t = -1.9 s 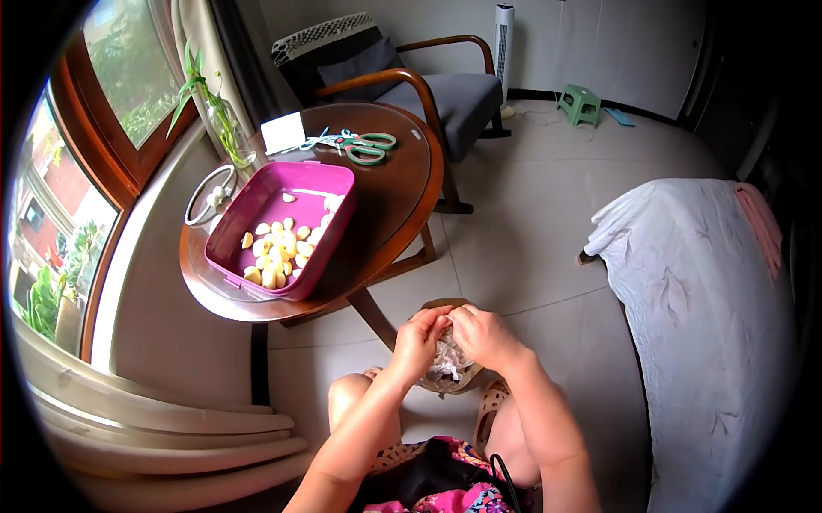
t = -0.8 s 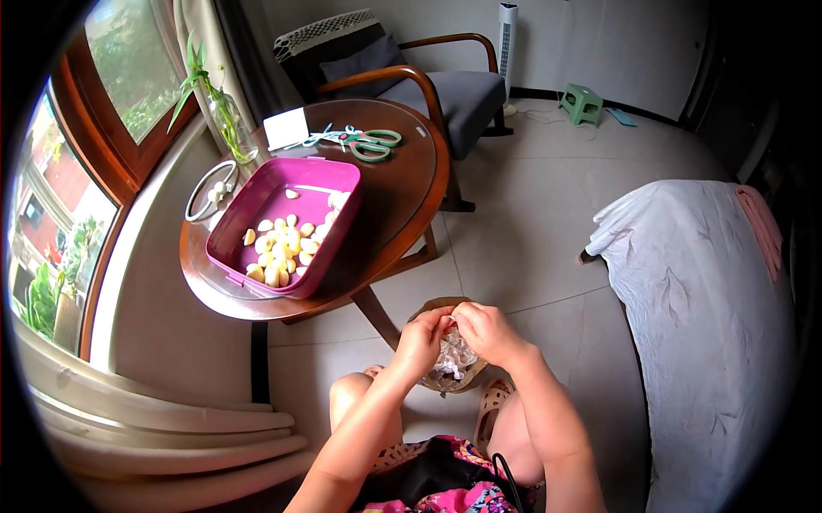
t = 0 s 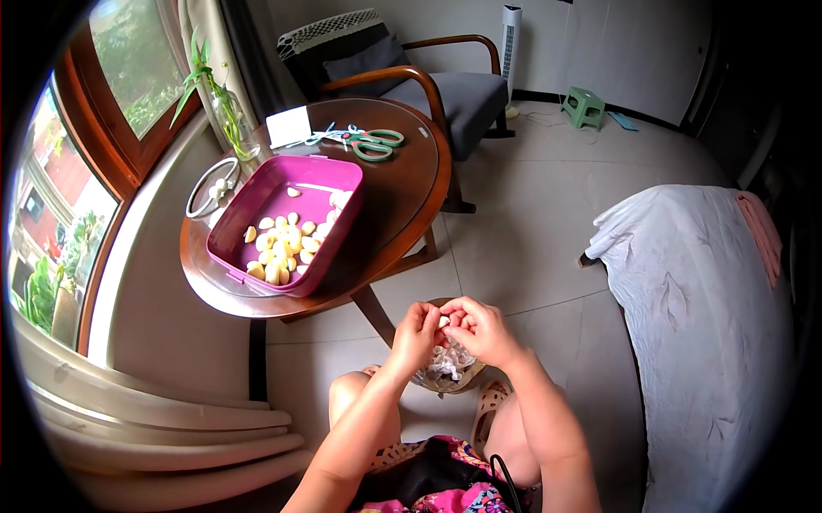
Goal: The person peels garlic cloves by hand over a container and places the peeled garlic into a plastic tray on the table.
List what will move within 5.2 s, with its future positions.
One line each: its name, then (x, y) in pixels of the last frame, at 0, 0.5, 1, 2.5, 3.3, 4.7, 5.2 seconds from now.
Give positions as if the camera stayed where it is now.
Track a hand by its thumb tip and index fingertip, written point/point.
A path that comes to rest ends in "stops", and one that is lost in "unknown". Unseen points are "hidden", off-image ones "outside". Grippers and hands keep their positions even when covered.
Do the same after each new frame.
left hand: (436, 308)/(441, 314) (444, 313)/(448, 311) (436, 306)/(447, 307) (433, 305)/(444, 306) (443, 313)/(442, 308) (446, 309)/(454, 309) (442, 307)/(437, 296)
right hand: (451, 323)/(452, 321) (454, 317)/(455, 311) (459, 313)/(456, 321) (455, 314)/(455, 329) (450, 319)/(448, 331) (461, 306)/(459, 309) (450, 314)/(447, 312)

